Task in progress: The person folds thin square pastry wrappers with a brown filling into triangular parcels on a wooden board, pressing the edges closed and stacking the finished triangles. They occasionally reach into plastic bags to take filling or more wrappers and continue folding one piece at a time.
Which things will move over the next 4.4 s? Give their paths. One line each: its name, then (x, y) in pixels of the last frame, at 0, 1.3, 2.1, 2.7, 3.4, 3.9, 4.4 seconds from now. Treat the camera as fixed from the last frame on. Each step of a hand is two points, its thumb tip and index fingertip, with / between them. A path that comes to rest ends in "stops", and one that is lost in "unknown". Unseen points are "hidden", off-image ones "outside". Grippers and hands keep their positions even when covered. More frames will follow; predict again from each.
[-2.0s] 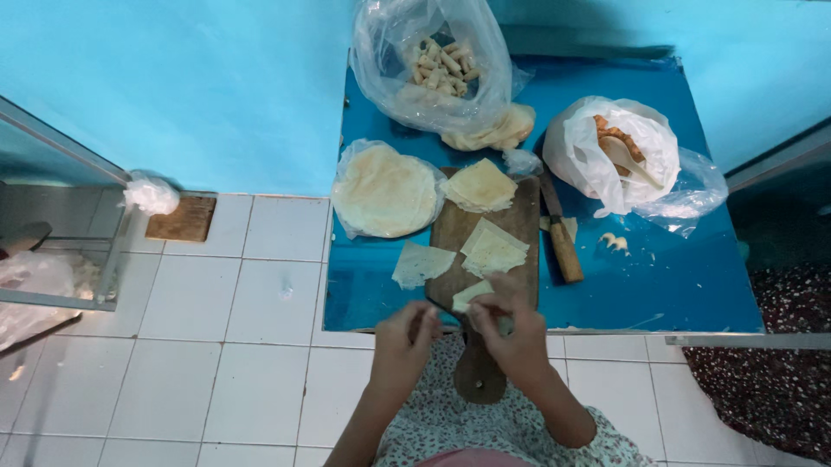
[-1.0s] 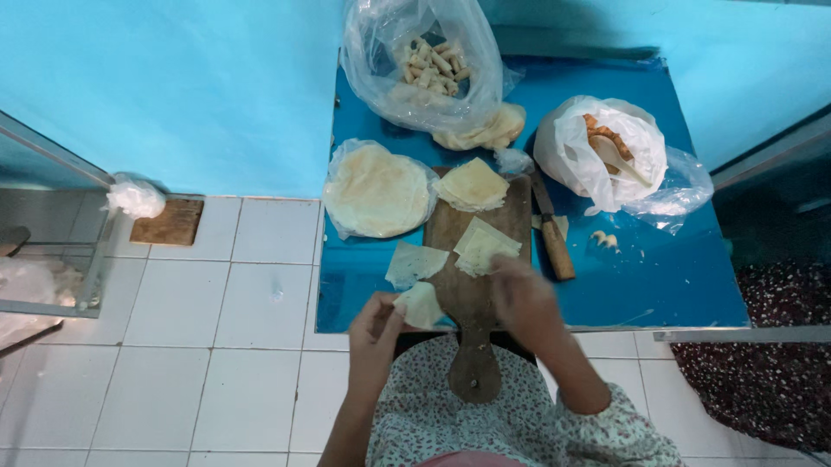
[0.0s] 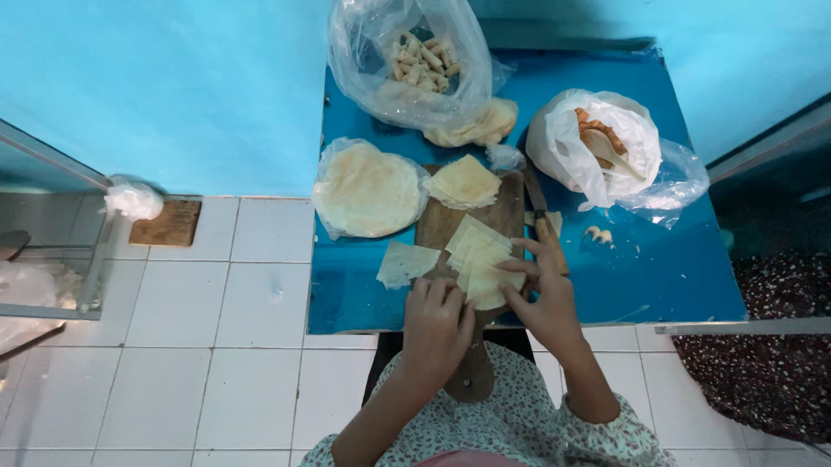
thin pale pastry wrapper with ragged edge: (406, 263) (406, 263) (406, 263) (406, 263) (410, 259) (424, 258) (471, 268)
thin yellowish pastry wrapper: (487, 285) (488, 292) (480, 308) stops
bunch of overlapping pastry wrappers: (478, 244) (485, 250) (481, 266) (476, 268) (473, 263) (479, 256) (479, 256)
left hand: (471, 308)/(463, 299) (471, 260)/(465, 230) (467, 281)/(465, 255) (454, 261)/(457, 246) (408, 274)/(389, 249) (413, 264)/(406, 254) (472, 284)/(472, 235)
right hand: (502, 286)/(517, 242) (490, 273)/(494, 195) (495, 289)/(498, 223) (484, 233)/(472, 192) (479, 229)/(466, 197) (492, 236)/(497, 202) (492, 277)/(502, 230)

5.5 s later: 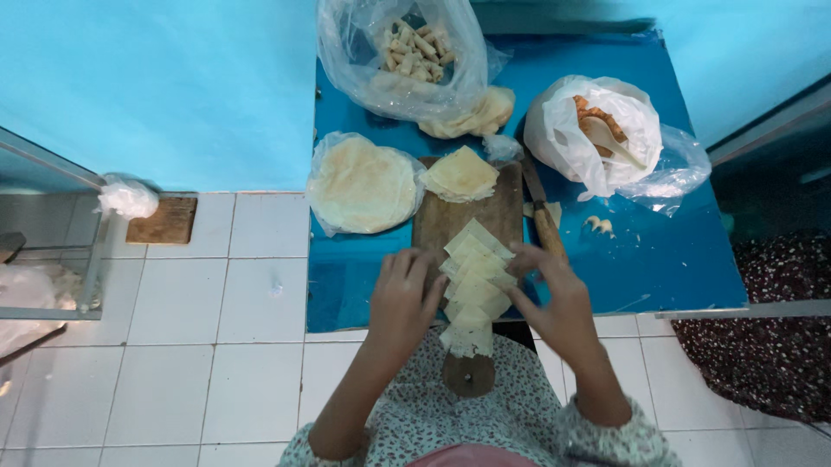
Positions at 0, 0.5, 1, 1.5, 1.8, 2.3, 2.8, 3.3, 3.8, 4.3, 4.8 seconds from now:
thin pale pastry wrapper with ragged edge: (467, 335) (467, 335) (467, 335) (467, 335) (467, 335) (467, 335) (467, 335) (464, 319) (461, 291) (474, 304) (474, 304)
thin yellowish pastry wrapper: (478, 300) (478, 300) (478, 297) (478, 297) (467, 276) stops
bunch of overlapping pastry wrappers: (476, 254) (477, 251) (480, 254) (479, 254) (473, 232) stops
left hand: (445, 281)/(435, 255) (466, 274)/(455, 238) (470, 265)/(468, 237) (476, 268)/(470, 221) (463, 244)/(459, 206) (453, 224)/(446, 211) (449, 263)/(438, 245) (454, 317)/(445, 305) (451, 316)/(443, 299) (452, 311)/(454, 287) (467, 323)/(463, 302)
right hand: (503, 289)/(515, 245) (476, 283)/(487, 202) (480, 279)/(478, 190) (480, 277)/(474, 190) (478, 243)/(481, 168) (477, 214)/(488, 159) (484, 305)/(485, 264) (478, 300)/(471, 265) (481, 269)/(479, 235) (606, 260)/(596, 223) (608, 259)/(592, 241)

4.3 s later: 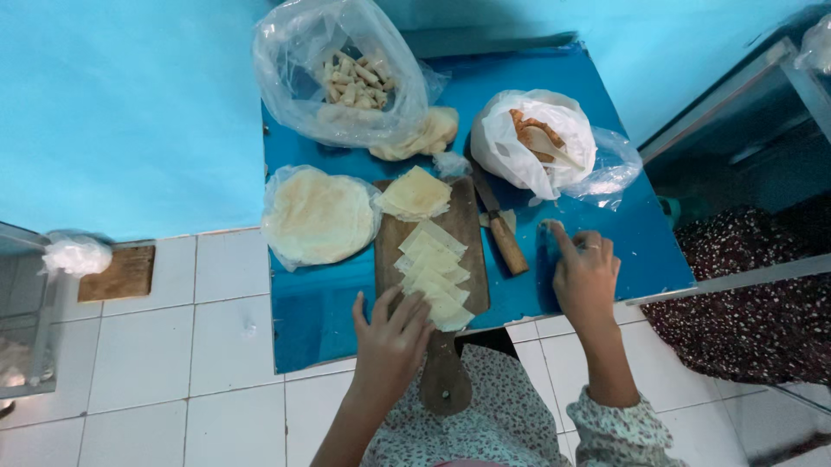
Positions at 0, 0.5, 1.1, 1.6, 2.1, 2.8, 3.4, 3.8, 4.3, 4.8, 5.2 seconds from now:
left hand: (429, 329)/(427, 305) (445, 340)/(437, 319) (446, 345)/(439, 323) (446, 345)/(440, 321) (449, 341)/(429, 302) (442, 331)/(424, 298) (436, 331)/(419, 296) (432, 330)/(413, 299) (433, 319)/(416, 286) (441, 300)/(427, 265) (441, 299)/(428, 262)
right hand: (569, 258)/(554, 224) (570, 258)/(553, 242) (468, 310)/(434, 292) (464, 309)/(436, 294) (470, 310)/(432, 282) (460, 297)/(434, 282) (467, 295)/(439, 285) (567, 260)/(547, 223) (547, 262)/(518, 240) (460, 277)/(442, 246) (452, 277)/(433, 254)

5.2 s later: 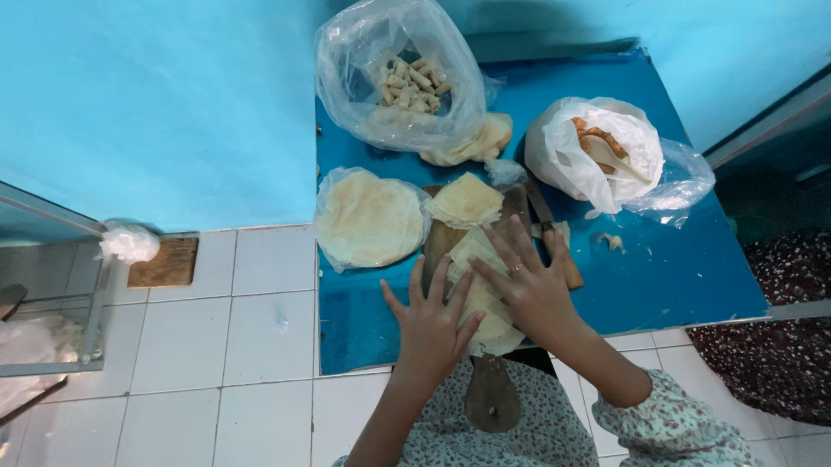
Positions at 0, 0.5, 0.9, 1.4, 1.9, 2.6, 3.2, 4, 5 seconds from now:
left hand: (482, 309)/(470, 271) (481, 308)/(469, 271) (481, 307)/(469, 272) (480, 300)/(467, 263) (474, 290)/(463, 257) (458, 290)/(451, 256) (466, 289)/(454, 253) stops
right hand: (493, 287)/(476, 262) (498, 291)/(476, 263) (500, 290)/(481, 259) (502, 285)/(473, 244) (501, 259)/(485, 238) (644, 274)/(625, 236) (599, 267)/(575, 247) (500, 278)/(471, 244) (501, 248)/(486, 230)

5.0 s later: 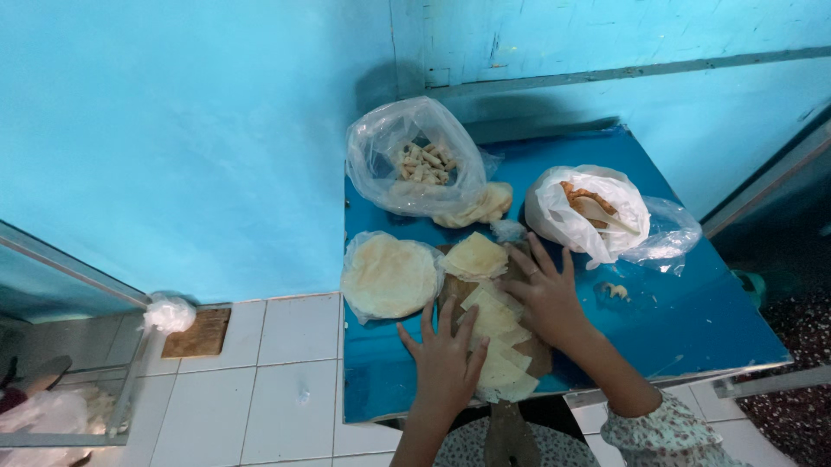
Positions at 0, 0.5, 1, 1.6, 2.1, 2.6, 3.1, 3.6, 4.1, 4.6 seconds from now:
white plastic spoon: (606, 218) (606, 218) (599, 214) (592, 204) (592, 270) (532, 371) (525, 380) (530, 387) (612, 315) (603, 213)
left hand: (484, 339)/(474, 309) (483, 339)/(473, 310) (461, 340)/(454, 308) (439, 344)/(436, 316) (451, 383)/(435, 369) (478, 396)/(456, 378) (477, 390)/(464, 372) (481, 391)/(468, 374) (481, 397)/(471, 381) (492, 402)/(487, 390)
right hand: (516, 302)/(500, 286) (547, 283)/(532, 266) (602, 216)/(616, 194) (608, 197)/(618, 181) (638, 269)/(648, 247) (574, 363)/(582, 343) (573, 393)/(578, 386) (587, 406)/(596, 394) (679, 333)/(716, 336) (591, 328)/(616, 302)

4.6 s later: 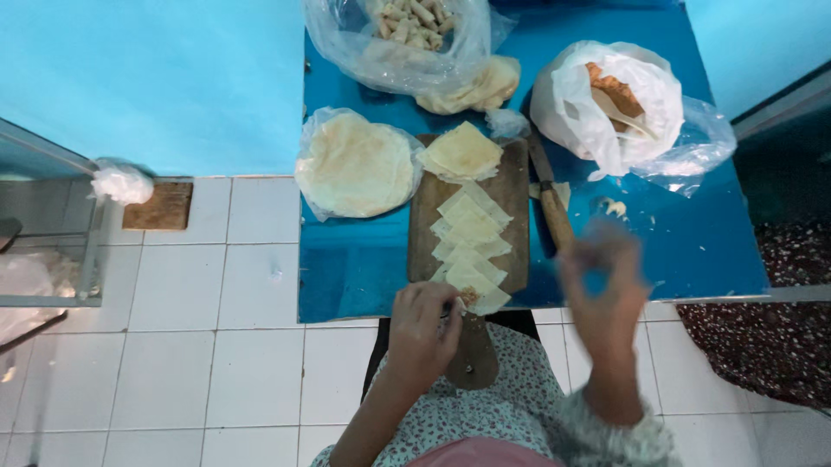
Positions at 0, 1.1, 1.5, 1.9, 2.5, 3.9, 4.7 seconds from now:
left hand: (456, 307)/(453, 297) (460, 317)/(466, 297) (459, 314)/(461, 295) (450, 326)/(461, 302) (444, 325)/(462, 300) (465, 303)/(464, 294) (466, 300)/(463, 295)
right hand: (571, 244)/(605, 221) (492, 301)/(536, 275) (477, 308)/(502, 295) (490, 323)/(493, 299) (486, 305)/(501, 277) (482, 315)/(495, 293) (480, 310)/(489, 292)

